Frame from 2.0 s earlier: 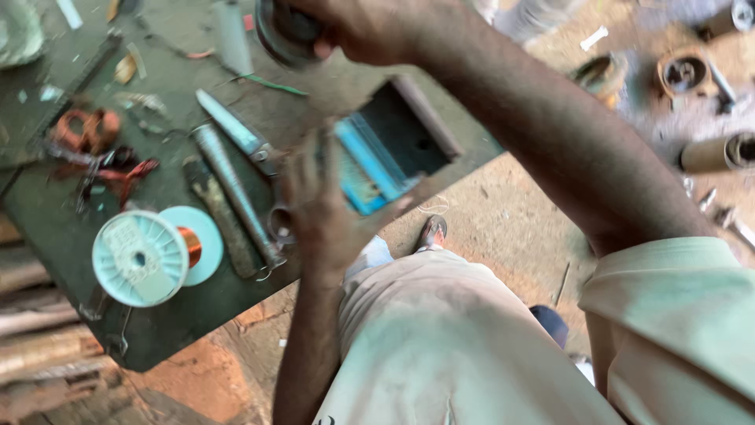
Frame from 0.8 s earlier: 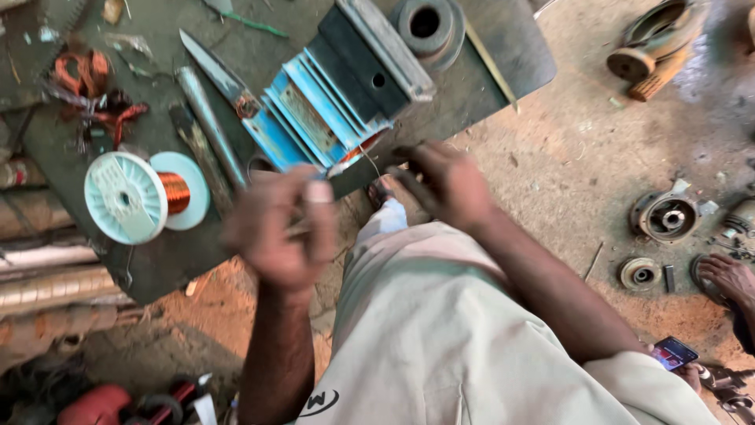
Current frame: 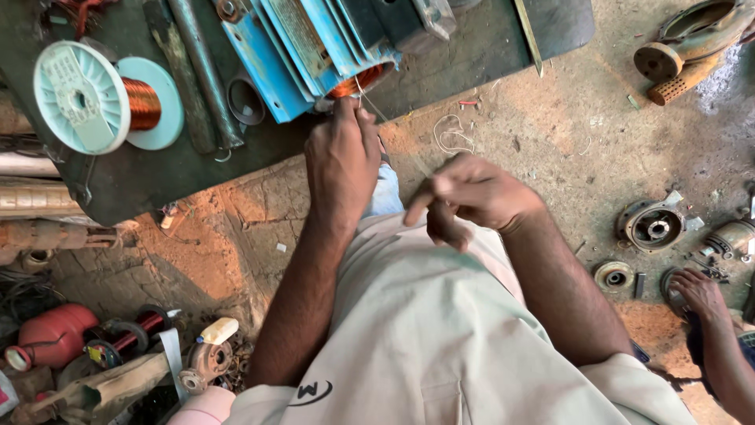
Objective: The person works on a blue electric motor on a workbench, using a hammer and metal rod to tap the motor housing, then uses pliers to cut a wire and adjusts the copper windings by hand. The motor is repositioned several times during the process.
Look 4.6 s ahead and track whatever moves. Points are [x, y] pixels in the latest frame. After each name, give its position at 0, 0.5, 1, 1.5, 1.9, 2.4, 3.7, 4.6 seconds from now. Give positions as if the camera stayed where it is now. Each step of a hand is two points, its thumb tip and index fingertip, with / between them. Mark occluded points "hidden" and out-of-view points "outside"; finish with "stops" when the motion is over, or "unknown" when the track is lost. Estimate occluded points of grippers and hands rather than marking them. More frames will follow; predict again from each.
wooden-handled hammer: [183, 80] [183, 80] [183, 80] [183, 80] [198, 74] [199, 146] [370, 125] [363, 134]
metal rod: [206, 71] [206, 71] [206, 71] [206, 71] [206, 71] [187, 22] [511, 169] [531, 131]
left hand: [362, 111]/[363, 110] [354, 94]/[369, 89] [359, 105]/[376, 101] [222, 148]/[216, 142] [235, 121]/[209, 120] [234, 166]/[258, 164] [375, 167]/[392, 172] [367, 163]/[384, 169]
right hand: [435, 164]/[413, 196] [411, 139]/[418, 140] [443, 141]/[435, 127] [441, 173]/[430, 154] [244, 122]/[222, 72] [195, 78]/outside [498, 212]/[509, 182] [469, 154]/[497, 124]

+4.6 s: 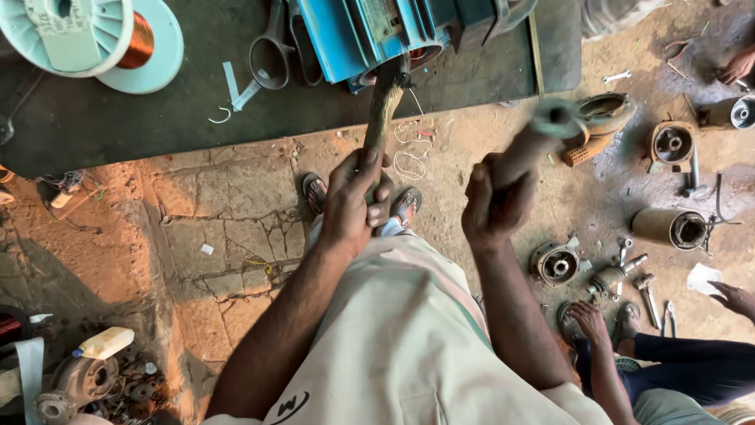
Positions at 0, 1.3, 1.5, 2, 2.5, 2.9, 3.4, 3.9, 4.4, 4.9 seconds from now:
wooden-handled hammer: [380, 124] [418, 119] [425, 113] [437, 105] [433, 105] [418, 117] [389, 112] [360, 113] [346, 145] [202, 118]
metal rod: [525, 151] [513, 150] [530, 130] [453, 125] [514, 160] [525, 132] [466, 116] [402, 121] [402, 149] [239, 105]
left hand: [373, 155]/[385, 165] [406, 140]/[436, 152] [411, 135]/[446, 151] [425, 135]/[451, 157] [434, 137]/[455, 150] [422, 152]/[428, 160] [387, 146]/[386, 152] [360, 150]/[347, 149] [329, 183]/[321, 178] [200, 141]/[206, 132]
right hand: [462, 165]/[494, 141] [492, 176]/[516, 150] [520, 158]/[556, 122] [486, 150]/[471, 102] [515, 180]/[527, 142] [515, 161]/[532, 124] [455, 145]/[470, 121] [409, 151]/[418, 136] [396, 180]/[408, 158] [265, 173]/[268, 111]

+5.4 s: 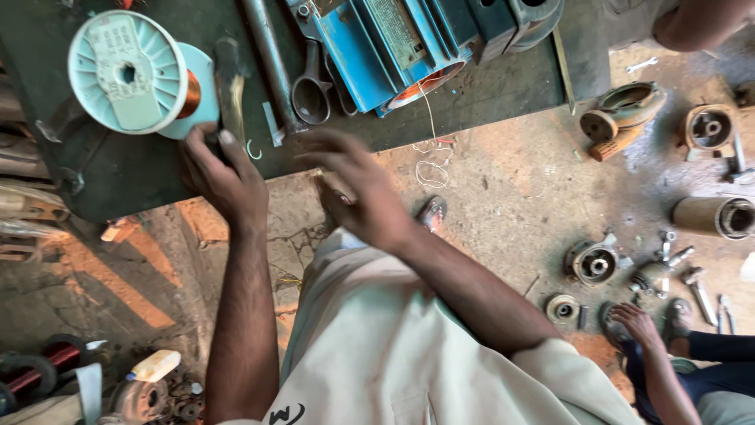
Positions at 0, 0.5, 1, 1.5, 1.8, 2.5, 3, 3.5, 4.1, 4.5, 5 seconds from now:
blue electric motor: [401, 50] [401, 50] [416, 55] [425, 50] [430, 46] [419, 44] [420, 38] [420, 35] stops
left hand: [226, 132]/[211, 125] [374, 120]/[299, 71] [366, 21]/outside [403, 11]/outside [399, 7]/outside [387, 80]/outside [375, 77]/outside [375, 80]/outside [380, 80]/outside [382, 79]/outside [383, 79]/outside
right hand: [322, 181]/[307, 157] [470, 77]/[521, 40] [402, 106]/[416, 82] [387, 102]/[397, 88] [423, 110]/[435, 80] [385, 148]/[435, 78] [407, 142]/[454, 66] [387, 142]/[438, 64] [427, 68]/[518, 21] [420, 65]/[508, 8] [414, 63]/[508, 10]

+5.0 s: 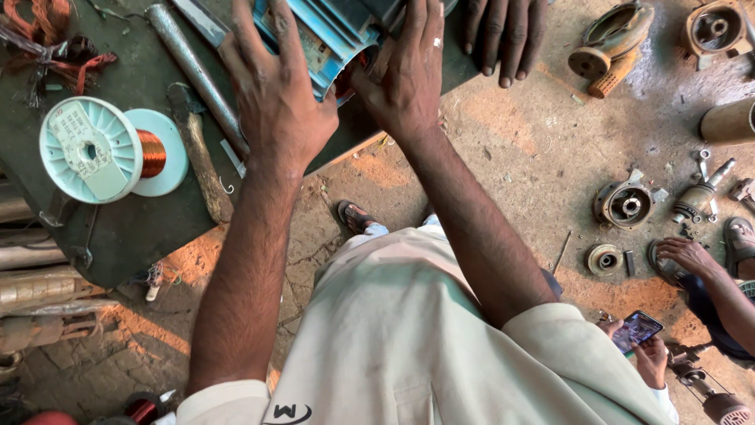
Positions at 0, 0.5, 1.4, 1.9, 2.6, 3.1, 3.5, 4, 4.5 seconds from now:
blue electric motor: [330, 33] [326, 45] [313, 56] [324, 53] [323, 56] [334, 59] [337, 66] [347, 47] [344, 46]
left hand: [328, 86]/[269, 0] [324, 87]/[270, 1] [309, 84]/[266, 10] [318, 89]/[270, 15] [329, 96]/[277, 12] [332, 93]/[289, 31] [338, 96]/[296, 41] [340, 89]/[285, 8] [337, 90]/[290, 12]
right hand: [353, 62]/outside [350, 92]/[396, 38] [335, 97]/[326, 75] [365, 93]/[395, 38] [352, 95]/[356, 27] [385, 49]/[357, 26] unknown

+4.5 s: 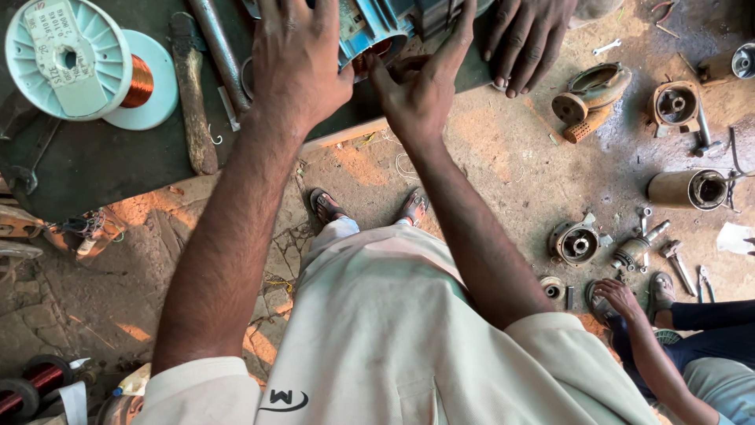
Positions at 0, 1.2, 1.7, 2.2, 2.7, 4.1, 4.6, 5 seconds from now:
blue electric motor: [368, 24] [387, 13] outside outside outside outside [354, 10] [348, 18]
left hand: [348, 68]/outside [362, 70]/outside [354, 75]/outside [349, 72]/outside [356, 83]/outside [334, 81]/outside [328, 81]/outside [320, 86]/outside
right hand: [373, 54]/[475, 2] [389, 54]/[484, 6] [367, 43]/[469, 7] [364, 36]/[474, 3] [375, 40]/[487, 1] [356, 105]/[348, 75] [394, 101]/[388, 68] [349, 90]/[345, 67]

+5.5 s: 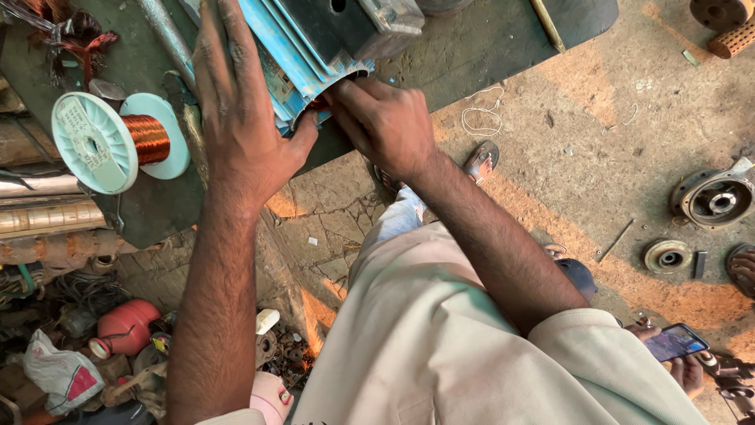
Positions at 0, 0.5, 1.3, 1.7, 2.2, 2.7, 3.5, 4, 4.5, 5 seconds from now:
blue electric motor: [316, 47] [319, 53] [320, 64] [315, 59] [329, 67] [341, 72] [341, 65] [334, 62] [332, 63] [323, 59]
left hand: [310, 113]/[228, 29] [306, 114]/[231, 28] [309, 121]/[239, 34] [310, 119]/[235, 27] [321, 106]/[261, 27] [334, 93]/[287, 38] [345, 92]/[279, 6] [337, 93]/[271, 6] [325, 93]/[257, 11] [321, 97]/[251, 15]
right hand: [334, 110]/[331, 94] [328, 113]/[326, 95] [333, 112]/[324, 87] [328, 108]/[323, 85] [392, 105]/[379, 86] [402, 76]/[449, 59] [406, 66]/[450, 47] [362, 144]/[375, 73] [363, 114]/[362, 81] [356, 97]/[337, 75]

